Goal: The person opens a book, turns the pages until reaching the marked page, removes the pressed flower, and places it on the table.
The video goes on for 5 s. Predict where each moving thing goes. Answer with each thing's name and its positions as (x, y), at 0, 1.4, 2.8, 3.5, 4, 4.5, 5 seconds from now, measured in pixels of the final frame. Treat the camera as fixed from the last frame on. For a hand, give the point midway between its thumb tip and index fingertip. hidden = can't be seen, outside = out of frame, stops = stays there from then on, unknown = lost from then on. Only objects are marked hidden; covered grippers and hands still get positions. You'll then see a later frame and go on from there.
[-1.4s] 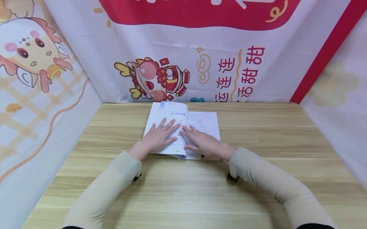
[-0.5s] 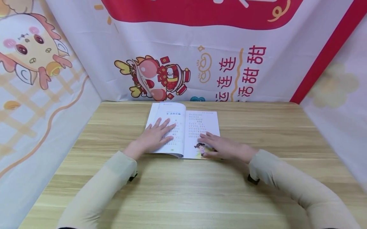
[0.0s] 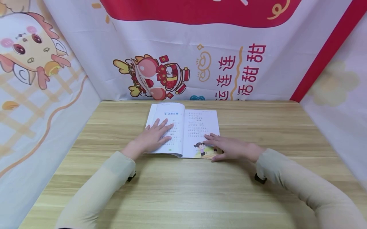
right hand: (204, 151) (212, 151) (203, 127) (207, 131) (189, 130) (181, 138) (179, 139)

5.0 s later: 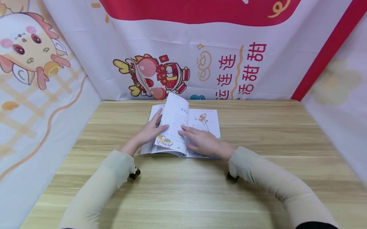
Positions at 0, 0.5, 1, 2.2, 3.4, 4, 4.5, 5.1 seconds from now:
orange pressed flower: (204, 120) (204, 120) (204, 120) (203, 120) (204, 120) (201, 121) (204, 120) (211, 117)
left hand: (162, 115) (168, 125) (174, 127) (173, 130) unknown
right hand: (179, 138) (180, 139) (180, 136) (204, 125) (207, 133) (207, 133) (206, 131) (212, 127)

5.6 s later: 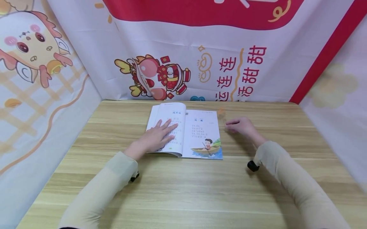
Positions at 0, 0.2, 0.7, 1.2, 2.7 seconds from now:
orange pressed flower: (222, 116) (226, 116) (232, 116) (235, 115) (236, 116)
right hand: (222, 125) (225, 125) (231, 126) (234, 125) (234, 120)

